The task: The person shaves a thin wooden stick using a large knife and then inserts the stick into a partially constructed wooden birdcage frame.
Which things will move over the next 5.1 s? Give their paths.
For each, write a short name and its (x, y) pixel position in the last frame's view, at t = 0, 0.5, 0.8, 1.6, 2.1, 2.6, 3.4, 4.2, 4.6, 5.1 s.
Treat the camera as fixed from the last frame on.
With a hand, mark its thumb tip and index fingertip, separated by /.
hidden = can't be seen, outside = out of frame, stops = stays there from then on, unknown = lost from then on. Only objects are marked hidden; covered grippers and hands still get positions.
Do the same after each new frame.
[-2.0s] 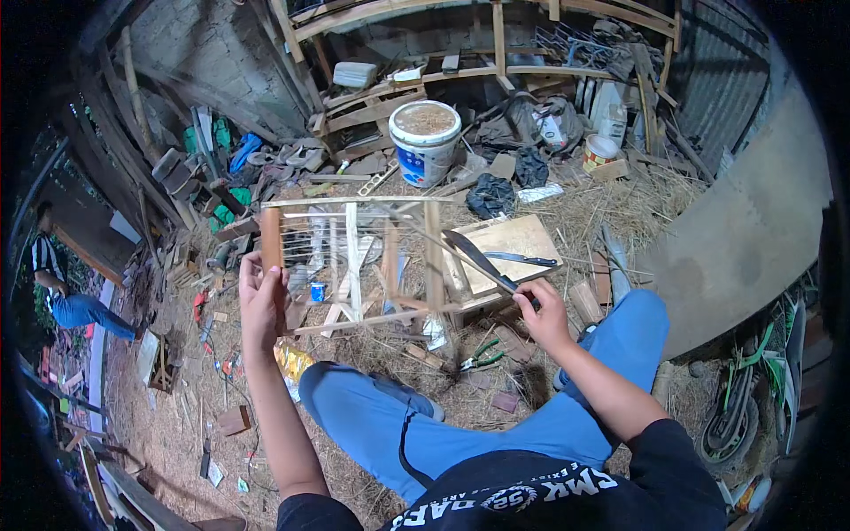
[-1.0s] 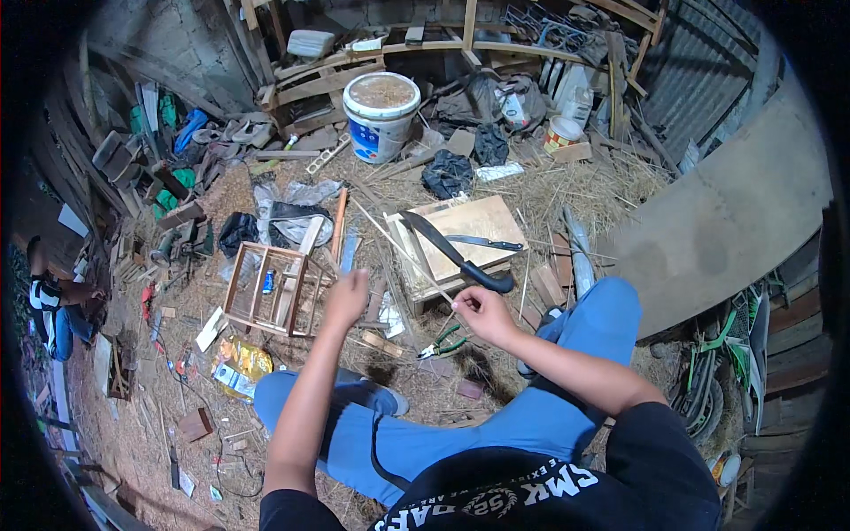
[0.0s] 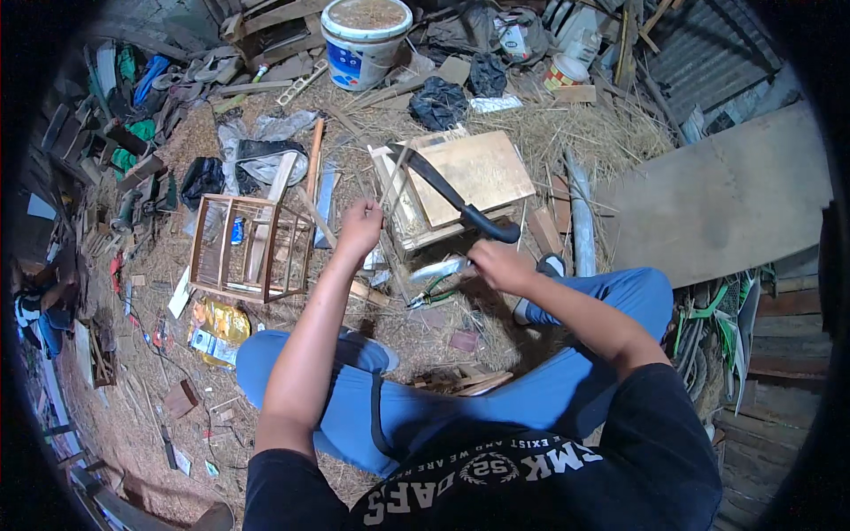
large black-handled machete: (452, 196) (449, 195) (475, 204) (451, 213) (477, 201) (445, 206) (496, 200) (510, 189) (497, 168) (484, 216)
small slim knife: (448, 267) (448, 292) stops
thin wooden stick: (392, 186) (417, 197) (424, 199) (424, 206) (420, 206) (421, 206) (422, 203) (425, 205) (421, 195) (384, 181)
left hand: (377, 209)/(378, 212) (392, 221)/(388, 218) (392, 224)/(391, 220) (404, 229)/(402, 228) (399, 227)/(399, 225) (399, 230)/(396, 229) (401, 231)/(399, 231) (399, 229)/(399, 234) (391, 220)/(398, 229) (362, 204)/(362, 210)
right hand: (478, 267)/(474, 258) (481, 231)/(489, 207) (502, 242)/(511, 229) (473, 250)/(488, 238) (498, 238)/(510, 225) (459, 243)/(480, 240) (506, 237)/(520, 248) (510, 224)/(527, 234) (493, 199)/(500, 193) (450, 243)/(453, 241)

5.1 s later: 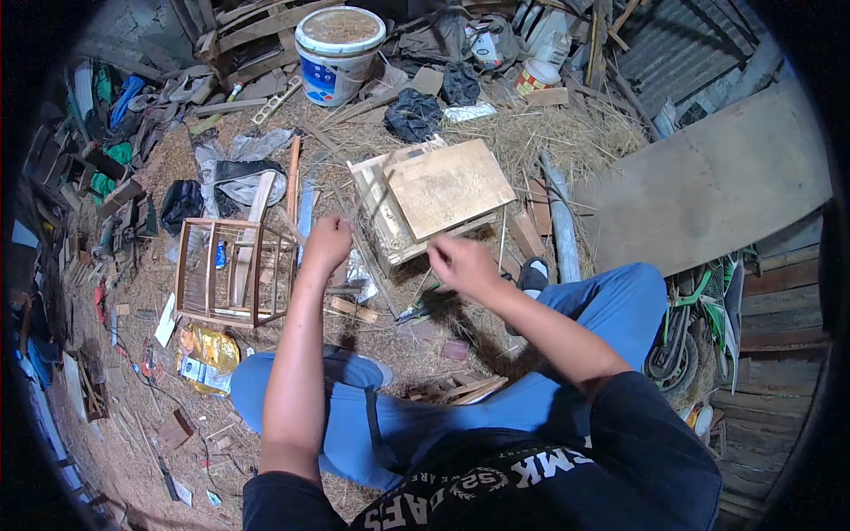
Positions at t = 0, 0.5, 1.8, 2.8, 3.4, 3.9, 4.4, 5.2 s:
large black-handled machete: (466, 223) (456, 274) (457, 279) (591, 149) (526, 83) (517, 70) (521, 75) (498, 92)
thin wooden stick: (364, 196) (386, 193) (431, 193) (467, 172) (486, 158) (479, 141) (460, 142) (468, 145)
left hand: (344, 220)/(344, 227) (358, 223)/(357, 230) (421, 228)/(422, 229) (455, 200)/(464, 204) (475, 189)/(470, 186) (471, 157)/(468, 148) (460, 156)/(455, 149) (465, 163)/(460, 158)
right hand: (436, 255)/(438, 252) (437, 206)/(440, 204) (483, 282)/(482, 277) (590, 190)/(597, 194) (507, 123)/(518, 121) (494, 110)/(506, 109) (536, 112)/(519, 125) (521, 133)/(510, 151)

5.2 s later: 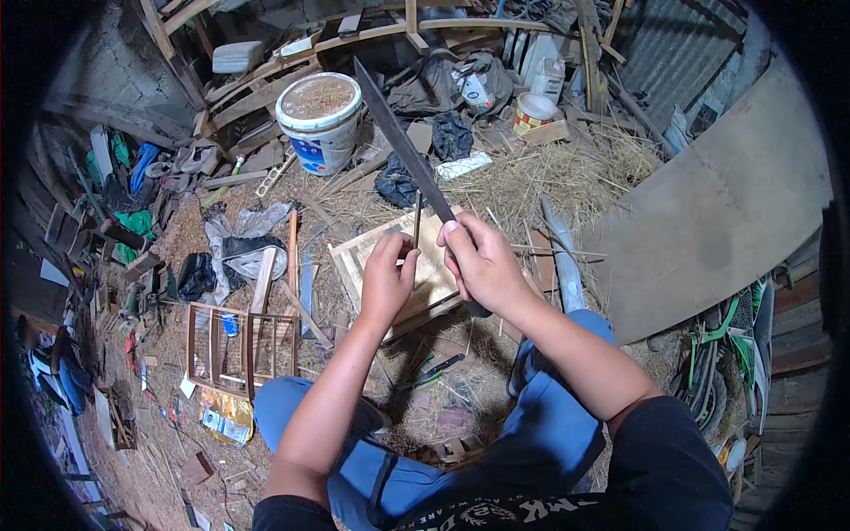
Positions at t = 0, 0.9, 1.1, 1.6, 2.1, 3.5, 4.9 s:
large black-handled machete: (422, 178) (416, 181) (413, 186) (393, 197) stops
thin wooden stick: (417, 231) (416, 234) (415, 242) (409, 254) stops
left hand: (415, 251)/(410, 247) (417, 254)/(411, 248) (410, 236)/(402, 217) (400, 231)/(396, 221) (398, 230)/(393, 223) (398, 233)/(391, 215) (402, 234)/(398, 226)
right hand: (450, 224)/(444, 245) (443, 230)/(443, 245) (437, 235)/(441, 248) (422, 255)/(426, 264) (421, 254)/(423, 266) (422, 254)/(426, 263) (423, 254)/(429, 260)

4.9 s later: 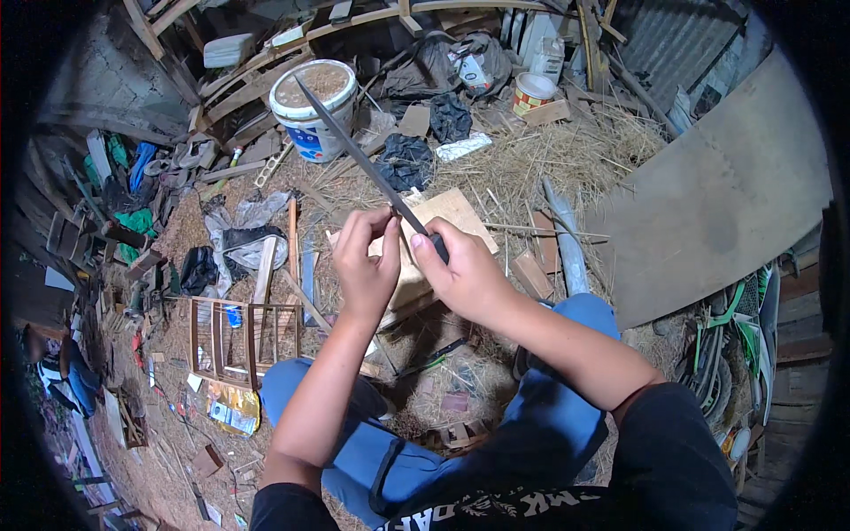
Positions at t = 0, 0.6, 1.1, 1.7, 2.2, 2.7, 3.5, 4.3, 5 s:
large black-handled machete: (380, 182) (383, 178) (372, 211) (385, 235) (373, 208) (373, 217) (381, 212) (389, 217) (390, 215)
thin wooden stick: (405, 242) (396, 228) hidden hidden (389, 266) (386, 259) (390, 249) (398, 248) (404, 247)
left hand: (394, 220)/(390, 212) (393, 220)/(391, 210) (379, 237)/(376, 229) (385, 253)/(383, 243) (384, 255)/(382, 247) (384, 257)/(381, 250) (391, 256)/(390, 250) (397, 256)/(396, 250) (404, 265)/(402, 258)
right hand: (415, 240)/(422, 245) (416, 246)/(423, 249) (392, 263)/(408, 268) (396, 279)/(404, 277) (398, 272)/(404, 278) (391, 277)/(401, 283) (395, 277)/(409, 290) (404, 272)/(415, 281) (405, 270)/(418, 282)

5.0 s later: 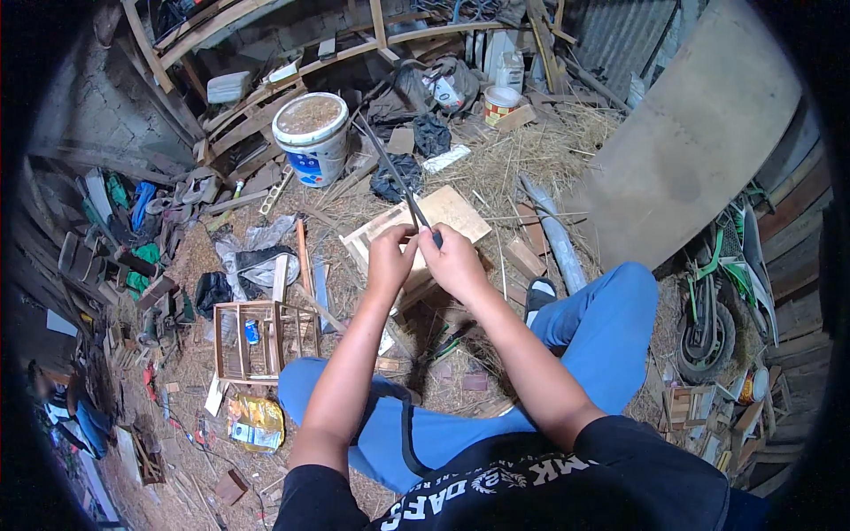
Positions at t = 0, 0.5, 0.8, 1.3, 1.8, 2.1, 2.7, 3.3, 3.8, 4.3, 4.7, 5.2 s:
large black-handled machete: (404, 190) (415, 191) (421, 193) (423, 195) (416, 209) (410, 199) (404, 238) (413, 251) (418, 256) (413, 261) (416, 263) (444, 246)
thin wooden stick: (414, 222) (424, 227) (423, 221) (427, 228) (421, 227) (414, 216) (400, 227) (405, 239) (411, 245) (408, 245) (386, 232) (374, 221)
left hand: (416, 236)/(414, 232) (421, 238)/(410, 221) (422, 228)/(419, 221) (402, 212)/(402, 204) (384, 209)/(384, 202) (377, 210)/(377, 203) (390, 219)/(384, 209) (404, 225)/(399, 219) (404, 227)/(401, 223) (403, 228)/(401, 221) (360, 219)/(358, 220) (320, 210)/(322, 205)
right hand: (421, 229)/(431, 244) (432, 231)/(439, 245) (433, 234)/(439, 246) (439, 235)/(446, 249) (431, 247)/(440, 260) (426, 241)/(434, 256) (417, 260)/(427, 271) (419, 269)/(428, 275) (425, 276)/(434, 283) (422, 281)/(430, 286) (425, 289)/(436, 302) (457, 261)/(470, 284)

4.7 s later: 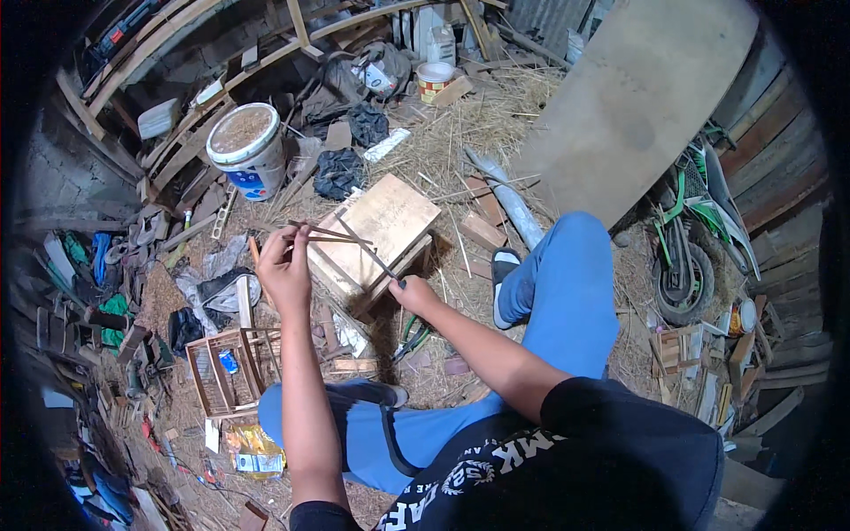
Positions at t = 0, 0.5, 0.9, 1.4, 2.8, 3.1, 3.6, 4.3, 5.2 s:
large black-handled machete: (376, 258) (400, 236) (482, 198) (462, 196) (498, 192) (466, 204) (445, 225) (453, 210) (462, 211)
thin wooden stick: (333, 236) (321, 226) (383, 233) (379, 238) (396, 188) (368, 225) (345, 265) (351, 264) (362, 256)
thin split wooden strip: hidden hidden hidden hidden (336, 251) (348, 307) (347, 306) (343, 310) (342, 318)
left hand: (304, 229)/(303, 230) (264, 226)/(267, 221) (320, 227)/(325, 226) (306, 247)/(307, 238) (274, 275)/(268, 260) (274, 276)/(278, 264) (276, 269)/(283, 263) (285, 274)/(289, 264) (279, 271)/(290, 261)
right hand: (390, 282)/(403, 293) (416, 249)/(434, 270) (481, 199)/(491, 224) (454, 225)/(465, 233) (475, 208)/(486, 211) (452, 228)/(459, 228) (439, 250)/(445, 253) (441, 249)/(450, 246) (450, 241)/(458, 237)

